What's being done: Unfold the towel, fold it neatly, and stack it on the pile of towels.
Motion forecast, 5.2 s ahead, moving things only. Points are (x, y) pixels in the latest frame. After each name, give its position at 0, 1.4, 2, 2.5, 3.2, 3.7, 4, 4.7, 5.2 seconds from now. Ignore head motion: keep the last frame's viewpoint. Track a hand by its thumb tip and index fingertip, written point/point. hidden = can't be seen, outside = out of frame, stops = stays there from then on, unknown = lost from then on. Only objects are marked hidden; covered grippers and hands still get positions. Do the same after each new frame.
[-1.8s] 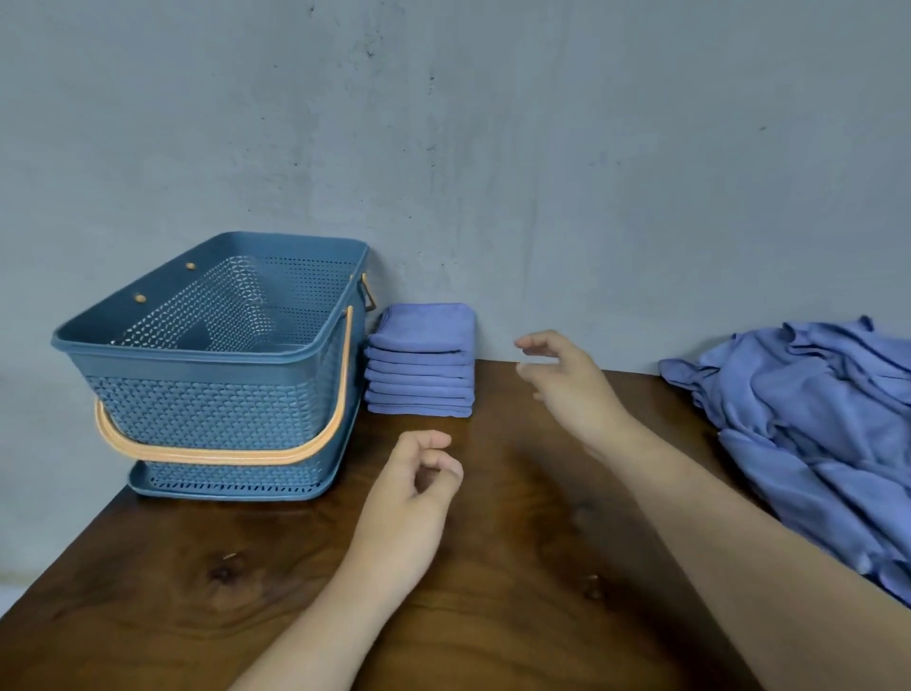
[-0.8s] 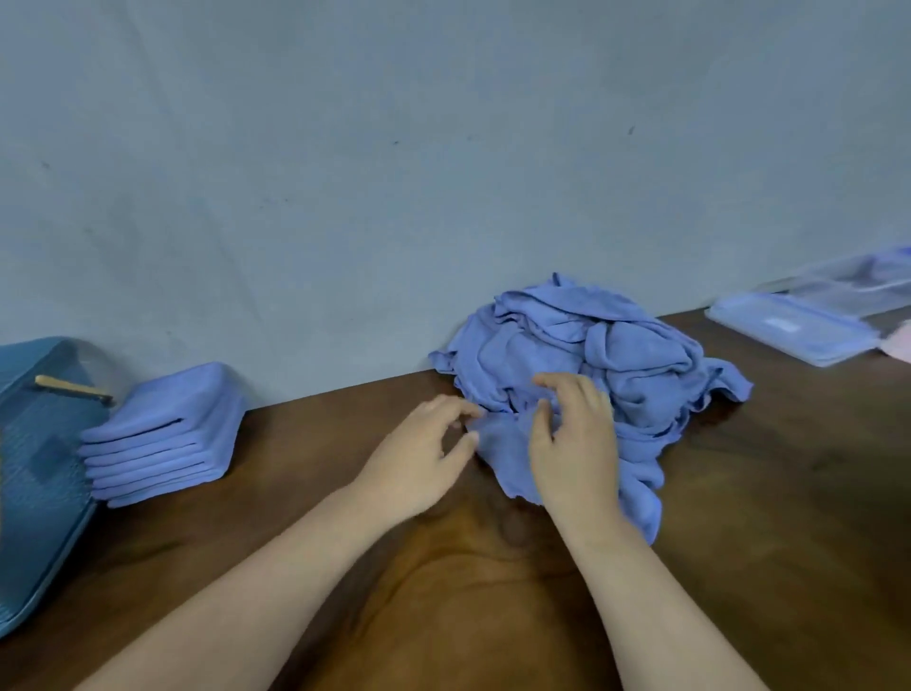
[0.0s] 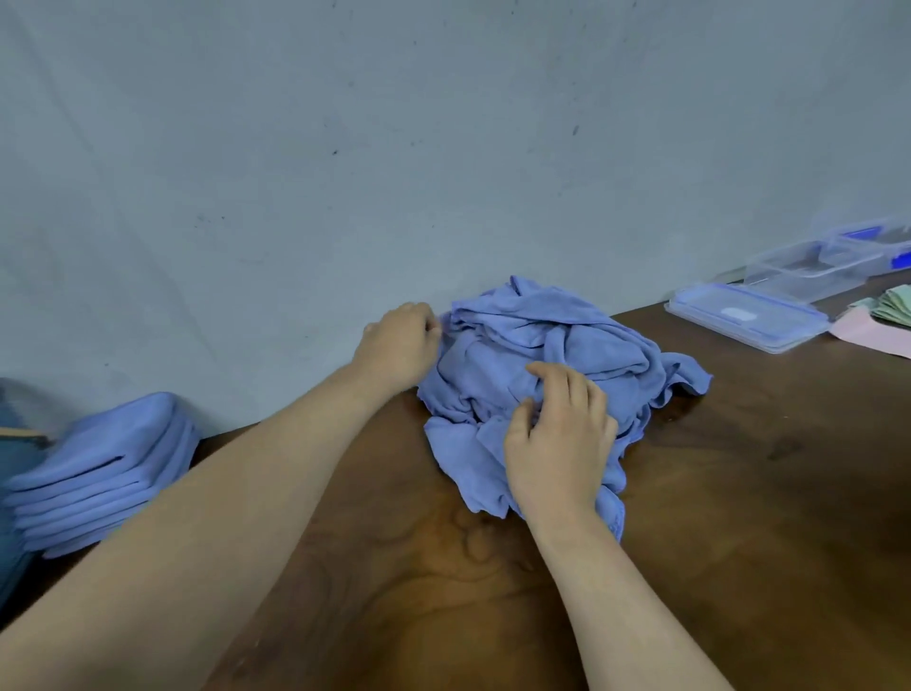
blue microfiber towel: (470, 365) (386, 478) (339, 512) (343, 510) (340, 568) (345, 632) (346, 641) (358, 647) (353, 674)
left hand: (432, 322)/(428, 332) (236, 547)/(243, 530) (219, 542)/(244, 516) (261, 566)/(271, 567) (209, 635)/(229, 651) (264, 593)/(256, 623) (233, 566)/(248, 605) (237, 566)/(234, 565) (223, 570)/(209, 586)
right hand: (531, 407)/(532, 375) (418, 509)/(425, 470) (347, 518)/(320, 496) (373, 500)/(369, 501) (337, 599)/(334, 617) (331, 557)/(339, 577) (355, 541)/(342, 533) (357, 552)/(354, 538) (303, 599)/(288, 615)

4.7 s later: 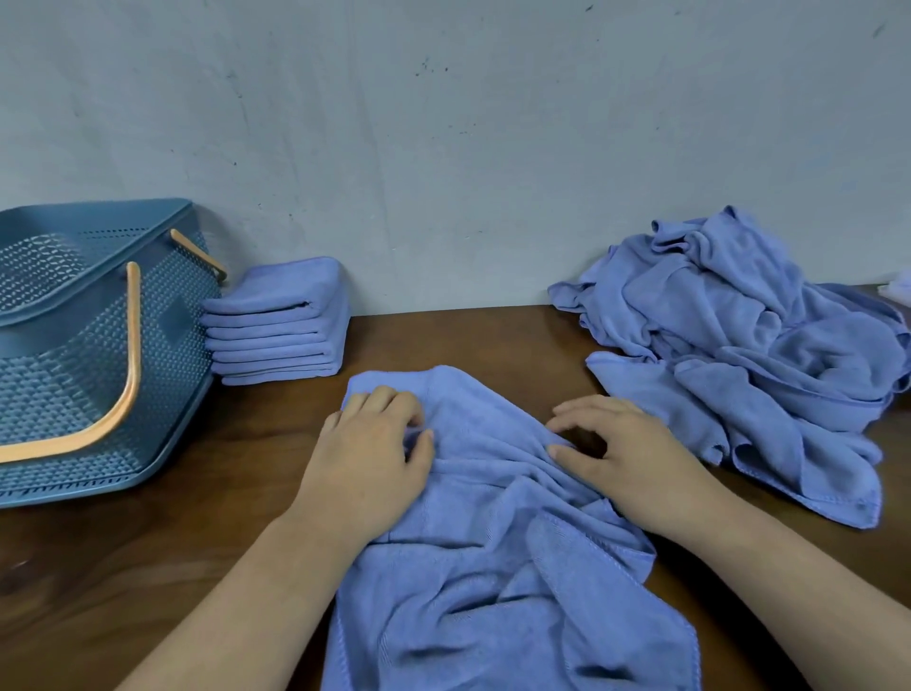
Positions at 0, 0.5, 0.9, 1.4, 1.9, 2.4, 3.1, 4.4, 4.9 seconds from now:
blue microfiber towel: (491, 549) (493, 570) (490, 560) (488, 517) (486, 504) (476, 493) (481, 484) (502, 536) (518, 533)
left hand: (425, 431)/(417, 430) (407, 432)/(401, 442) (409, 435)/(406, 439) (410, 423)/(409, 393) (379, 401)/(388, 377) (380, 413)/(386, 413) (368, 412)/(385, 398) outside outside
right hand: (551, 451)/(545, 437) (526, 475)/(509, 485) (470, 457)/(444, 408) (529, 365)/(514, 344) (512, 396)/(515, 360) (524, 402)/(528, 382) (536, 371)/(523, 368) (770, 682)/(742, 608) (808, 640)/(784, 659)

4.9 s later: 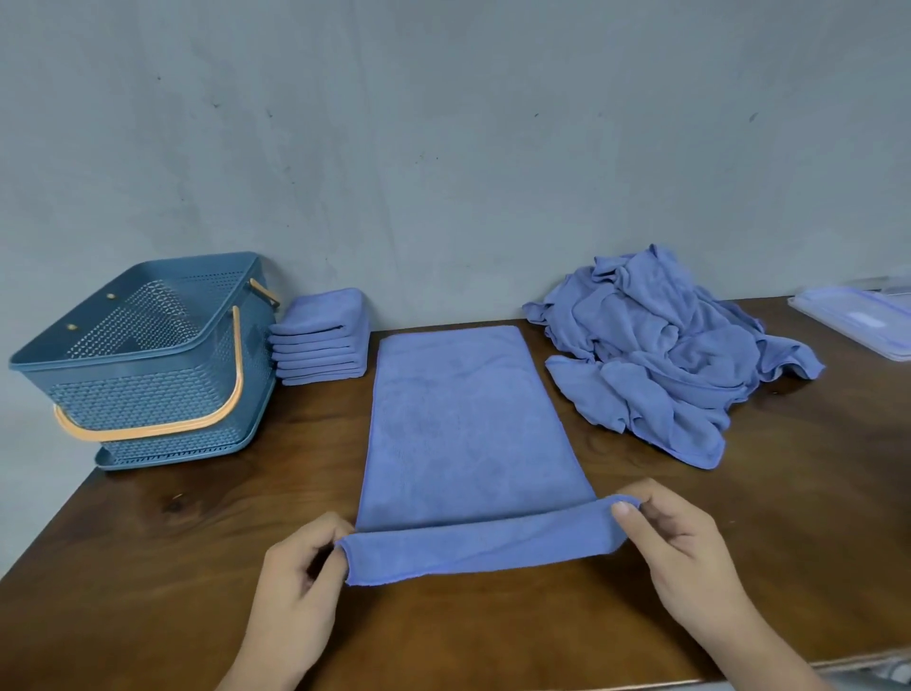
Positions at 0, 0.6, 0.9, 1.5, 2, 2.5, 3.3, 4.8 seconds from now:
blue microfiber towel: (470, 456) (474, 439) (471, 431) (466, 485) (469, 509) (465, 488) (468, 487) (466, 471)
left hand: (354, 539)/(349, 568) (363, 415)/(342, 441) (413, 400)/(405, 377) (458, 495)/(444, 438) (416, 422)/(420, 402) (411, 419)/(391, 384) (386, 468)/(378, 462) (386, 410)/(386, 392)
right hand: (614, 505)/(601, 513) (561, 372)/(576, 402) (518, 382)/(522, 363) (480, 498)/(477, 441) (479, 445)/(474, 411) (491, 426)/(505, 378) (530, 441)/(543, 439) (525, 408)/(511, 390)

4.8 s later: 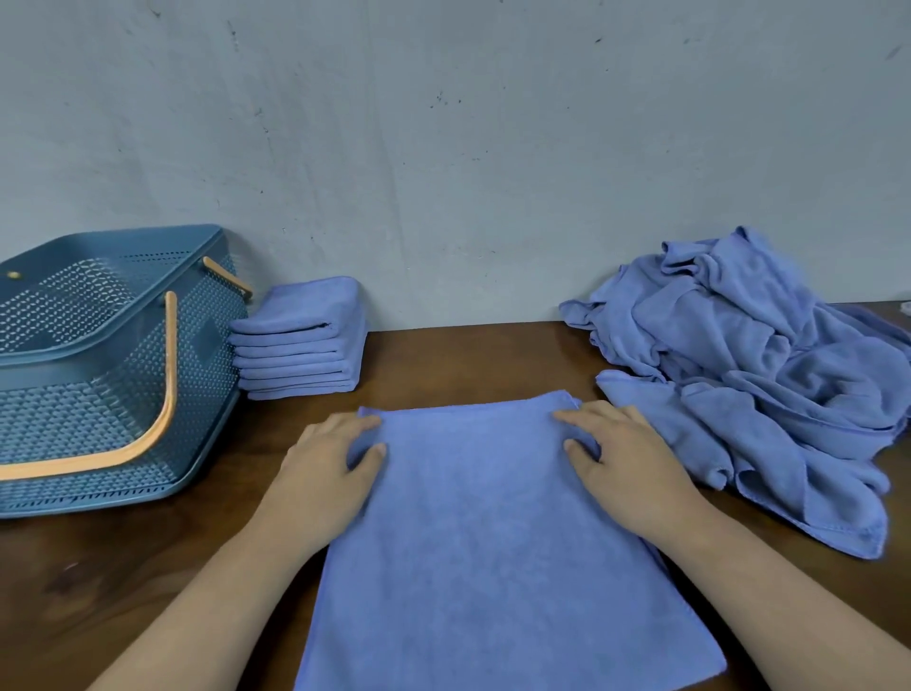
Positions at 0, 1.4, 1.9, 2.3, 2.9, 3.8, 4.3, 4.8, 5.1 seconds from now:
blue microfiber towel: (491, 534) (494, 532) (488, 526) (493, 534) (487, 515) (498, 521) (494, 523) (502, 526) (511, 522)
left hand: (381, 443)/(382, 416) (387, 434)/(365, 385) (442, 496)/(431, 426) (413, 462)/(393, 408) (411, 451)/(386, 399) (432, 571)/(427, 518) (435, 643)/(441, 532) outside/(516, 690) (501, 662)/(501, 675)
right hand: (574, 445)/(553, 417) (563, 423)/(565, 384) (528, 476)/(522, 415) (513, 481)/(502, 419) (513, 454)/(517, 394) (581, 590)/(570, 498) (577, 627)/(549, 528) (607, 676)/(565, 675) (562, 684)/(551, 651)

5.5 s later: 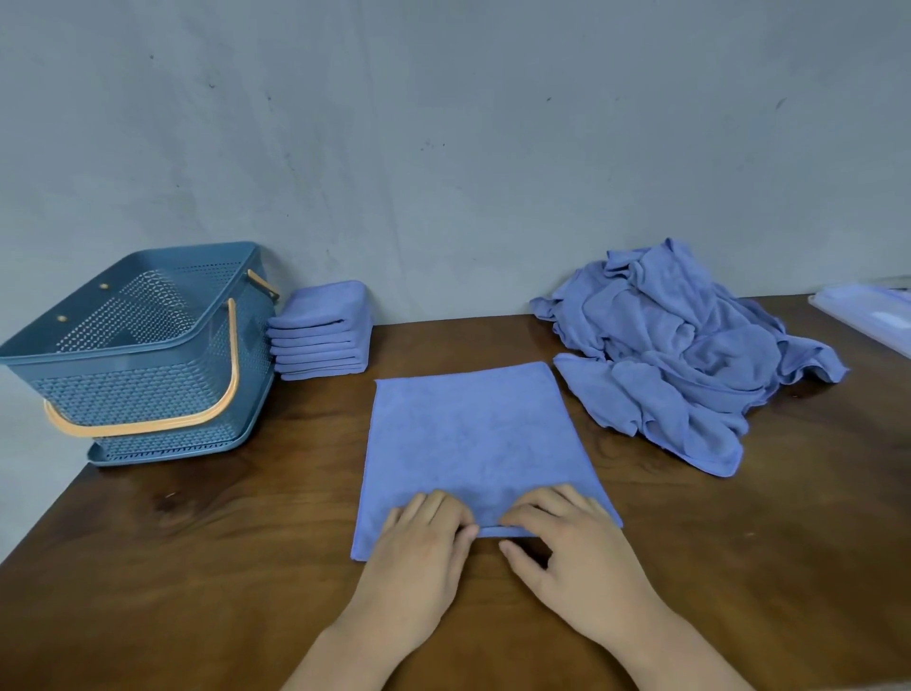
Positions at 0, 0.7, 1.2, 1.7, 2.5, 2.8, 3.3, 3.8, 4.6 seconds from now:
blue microfiber towel: (474, 449) (471, 447) (481, 450) (478, 426) (473, 423) (473, 427) (468, 428) (470, 429) (477, 452)
left hand: (471, 522)/(467, 535) (380, 534)/(391, 527) (390, 495)/(393, 494) (402, 409)/(393, 386) (385, 414)/(405, 381) (410, 422)/(395, 390) (465, 441)/(455, 392) (453, 437)/(432, 385) (487, 465)/(503, 424)
right hand: (504, 541)/(500, 527) (600, 508)/(581, 490) (609, 458)/(598, 473) (557, 404)/(549, 393) (558, 404)/(545, 386) (548, 408)/(551, 376) (474, 433)/(480, 386) (500, 424)/(514, 377) (534, 427)/(545, 423)

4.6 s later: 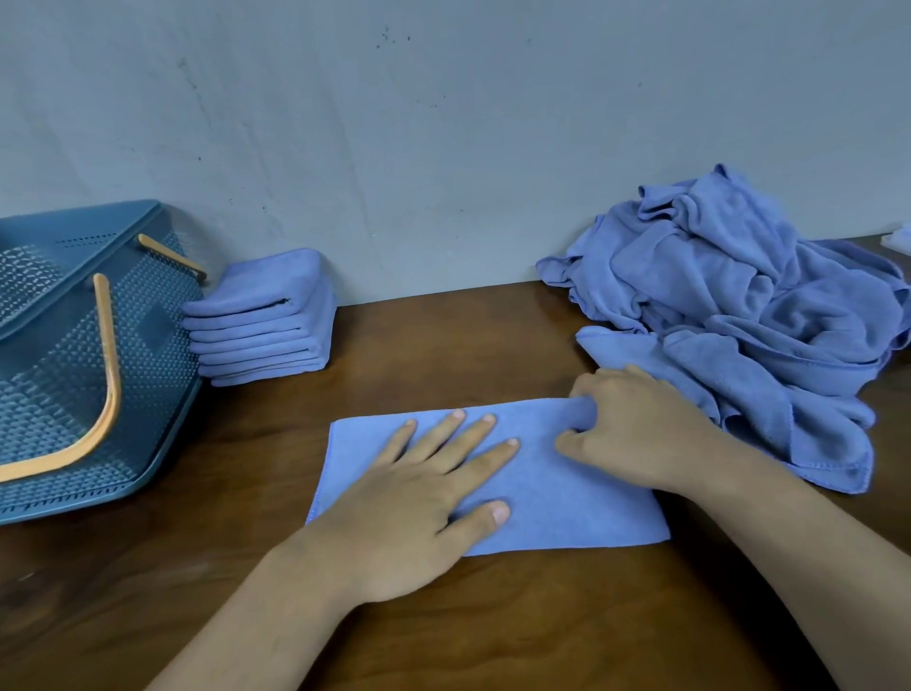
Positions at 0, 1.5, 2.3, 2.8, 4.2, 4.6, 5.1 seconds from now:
blue microfiber towel: (487, 477) (508, 452) (468, 467) (404, 480) (389, 474) (395, 473) (409, 466)
left hand: (505, 500)/(524, 435) (466, 496)/(461, 413) (387, 508)/(375, 414) (370, 497)/(348, 400) (390, 489)/(404, 423) (356, 467)/(353, 411) (382, 482)/(385, 415)
right hand: (564, 432)/(581, 425) (591, 432)/(573, 366) (528, 412)/(506, 338) (389, 460)/(376, 394) (396, 514)/(385, 425) (396, 491)/(386, 425) (428, 426)/(443, 415)

